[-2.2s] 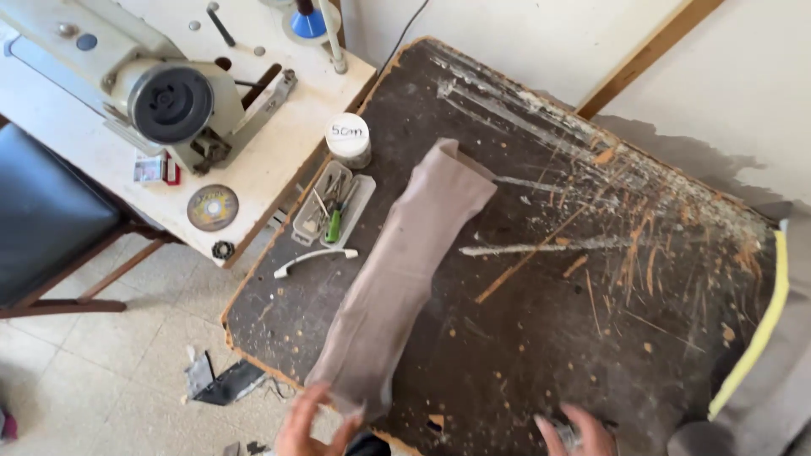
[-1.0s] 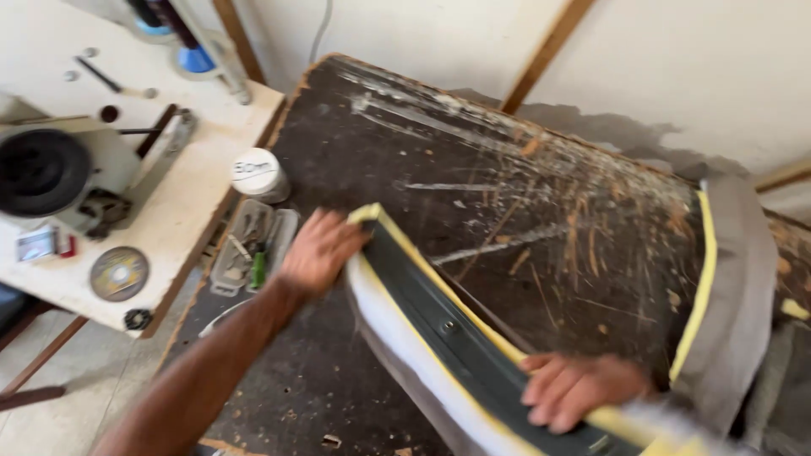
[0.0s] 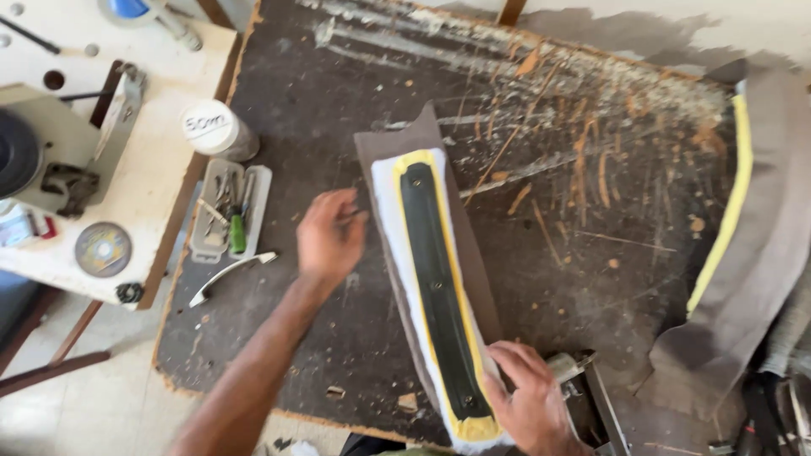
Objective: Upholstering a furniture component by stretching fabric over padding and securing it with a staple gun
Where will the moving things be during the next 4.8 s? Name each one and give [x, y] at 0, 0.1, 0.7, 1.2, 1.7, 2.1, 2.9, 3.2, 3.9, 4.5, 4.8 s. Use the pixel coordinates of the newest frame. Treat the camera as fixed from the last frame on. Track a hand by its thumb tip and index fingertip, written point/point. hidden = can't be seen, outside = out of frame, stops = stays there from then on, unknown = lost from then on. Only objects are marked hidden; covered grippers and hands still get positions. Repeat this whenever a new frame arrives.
silver pneumatic staple gun: [577, 393] [577, 393] [577, 393] [577, 393] [577, 393] [577, 393] [577, 393] [577, 393] [577, 393] [596, 407] [617, 396]
left hand: [359, 215]/[354, 192] [386, 198]/[373, 171] [425, 166]/[419, 158] [415, 181]/[408, 181] [415, 204]/[378, 163] [452, 372]/[438, 324] [475, 380]/[466, 336] outside outside outside [433, 450]/outside
right hand: [484, 375]/[487, 354] [460, 396]/[476, 368] [459, 423]/[483, 379] [457, 424]/[472, 388] [449, 436]/[479, 388] outside/[537, 449] [491, 428]/[506, 426] [505, 437]/[499, 432] [515, 452]/[514, 454] [547, 419]/[551, 406] [559, 423]/[578, 403]

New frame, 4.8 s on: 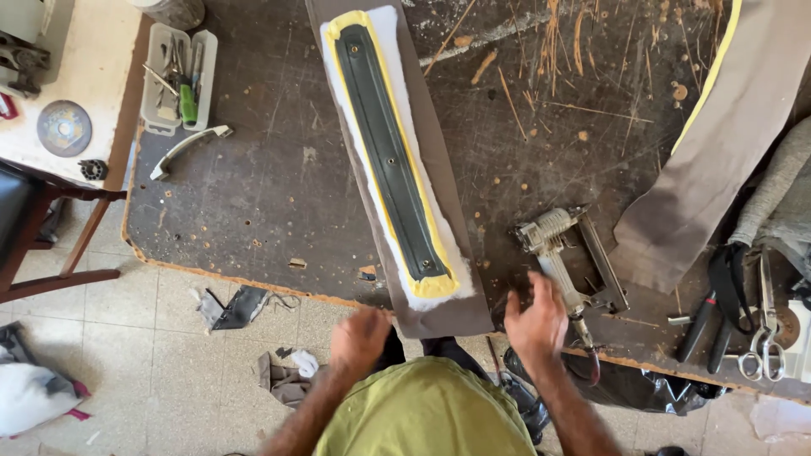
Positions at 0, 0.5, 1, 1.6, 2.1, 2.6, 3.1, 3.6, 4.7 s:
silver pneumatic staple gun: [565, 260] [565, 260] [565, 260] [565, 260] [565, 260] [565, 260] [565, 260] [519, 323] [445, 300]
left hand: [386, 312]/[384, 326] [459, 212]/[432, 165] [453, 220]/[437, 173] [451, 223]/[437, 177] [454, 225]/[438, 177] [433, 305]/[453, 215] [433, 293]/[451, 218] [432, 281]/[452, 220] [430, 274]/[450, 218]
right hand: [510, 291]/[530, 272] [458, 320]/[497, 288] [460, 328]/[470, 328] [447, 318]/[454, 310] [434, 262]/[423, 276] [437, 261]/[434, 273] [491, 253]/[506, 236] [498, 346]/[507, 341] [448, 328]/[457, 333]

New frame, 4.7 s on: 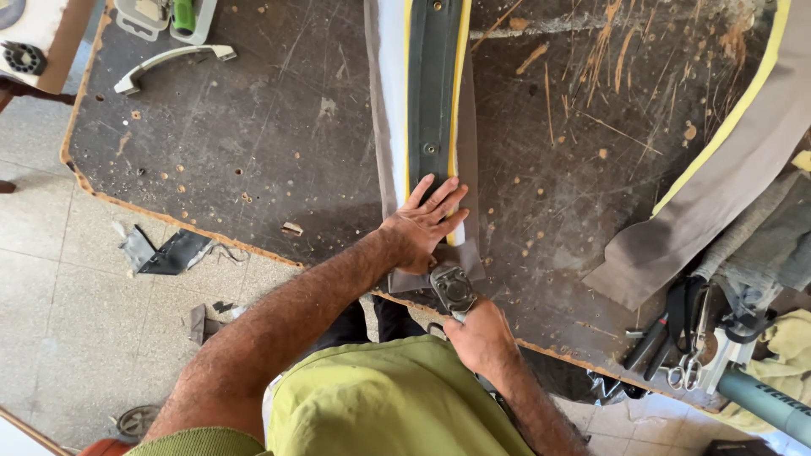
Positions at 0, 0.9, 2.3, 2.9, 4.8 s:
padded panel with taupe fabric cover: [428, 148] [426, 145] [433, 147] [434, 149] [371, 156]
silver pneumatic staple gun: [457, 296] [539, 267] stops
left hand: [438, 265]/[468, 211] [437, 267]/[469, 211] [453, 271]/[472, 220] [446, 272]/[472, 216] [438, 245]/[422, 185]
right hand: [453, 324]/[460, 329] [528, 269]/[564, 238] outside [427, 8]/outside [427, 275]/[435, 273]

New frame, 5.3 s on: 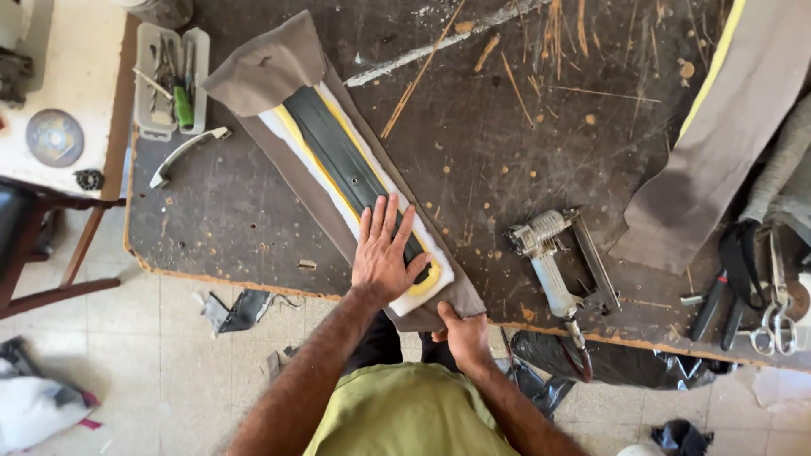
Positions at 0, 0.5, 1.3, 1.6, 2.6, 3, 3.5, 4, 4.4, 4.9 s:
padded panel with taupe fabric cover: [352, 181] [349, 178] [351, 179] [353, 178] [359, 179] [354, 177] [354, 180] [414, 232] [418, 229] [416, 222]
silver pneumatic staple gun: [558, 260] [558, 260] [558, 260] [560, 259] [467, 291] [564, 238] [580, 236] stops
left hand: [435, 257]/[414, 205] [432, 254]/[414, 204] [424, 274]/[419, 217] [425, 270]/[420, 217] [426, 265]/[419, 214] [426, 267]/[415, 213] [419, 279]/[404, 211] [413, 250]/[414, 234] [420, 245]/[419, 230] [423, 247]/[420, 230]
right hand: [439, 301]/[440, 316] [419, 270]/[419, 294] [506, 260]/[543, 234] [538, 279]/[560, 237] [453, 321]/[466, 336] [556, 264]/[578, 229] [430, 256]/[444, 251] [387, 315]/[385, 323] [445, 250]/[447, 263] [432, 234]/[430, 245]

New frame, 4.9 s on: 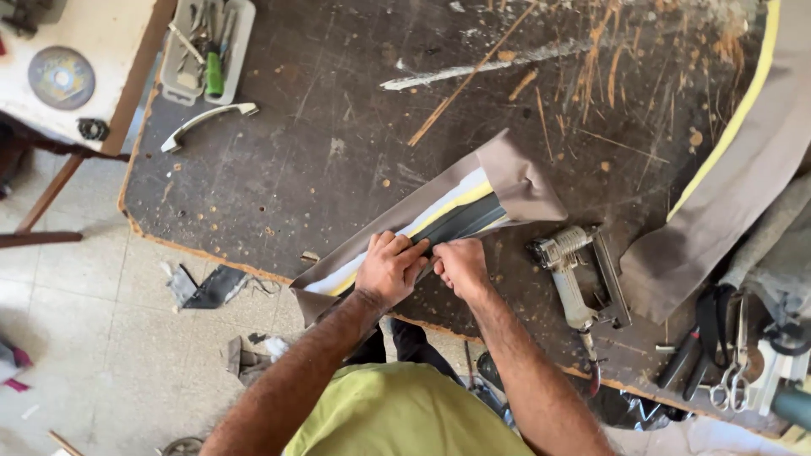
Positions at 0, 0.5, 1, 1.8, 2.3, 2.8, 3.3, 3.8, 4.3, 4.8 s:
silver pneumatic staple gun: [577, 276] [574, 270] [490, 294] [517, 296] [547, 304] [547, 304] [547, 304] [547, 304] [545, 297] [463, 304]
left hand: [429, 262]/[429, 245] [429, 267]/[429, 245] [427, 265]/[429, 244] [429, 264]/[430, 244] [428, 265]/[431, 246] [409, 317]/[390, 302] [399, 300]/[384, 302] [388, 286]/[378, 291] [389, 290]/[380, 294] [390, 292]/[384, 288]
right hand: [436, 249]/[432, 260] [532, 283]/[566, 256] [485, 316]/[489, 324] [520, 320]/[536, 322] [440, 292]/[439, 268] [421, 280]/[417, 267] [414, 279]/[422, 272] [407, 268]/[418, 265] [515, 316]/[559, 277] [456, 328]/[474, 341]

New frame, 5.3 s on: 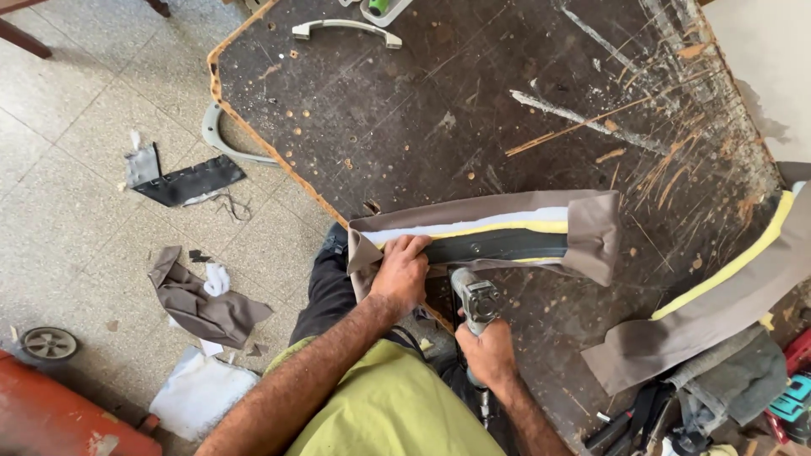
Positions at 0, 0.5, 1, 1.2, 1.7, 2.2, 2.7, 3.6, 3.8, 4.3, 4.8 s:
padded panel with taupe fabric cover: [478, 243] [479, 243] [469, 240] [462, 243] [459, 243] [455, 239] [455, 239] [445, 237] [445, 238] [445, 240] [453, 239]
silver pneumatic staple gun: [476, 305] [457, 309] [539, 349] [557, 361] [557, 361] [557, 361] [557, 361] [510, 363] [494, 350] [496, 329] [495, 321]
left hand: [424, 275]/[422, 268] [424, 276]/[424, 268] [412, 251]/[413, 241] [424, 246]/[426, 236] [484, 298]/[487, 274] [497, 280]/[486, 271] [505, 273]/[513, 276] [490, 271]/[514, 287] [490, 271]/[512, 286] [495, 272]/[522, 276] [502, 278]/[531, 275]
right hand: [467, 328]/[458, 315] [447, 333]/[444, 328] [520, 361]/[561, 342] [504, 331]/[511, 317] [516, 302]/[509, 297] [519, 279]/[518, 287] [509, 279]/[514, 288] [493, 380]/[509, 367] [473, 360]/[476, 382] [476, 339]/[478, 345] [480, 340]/[479, 344]

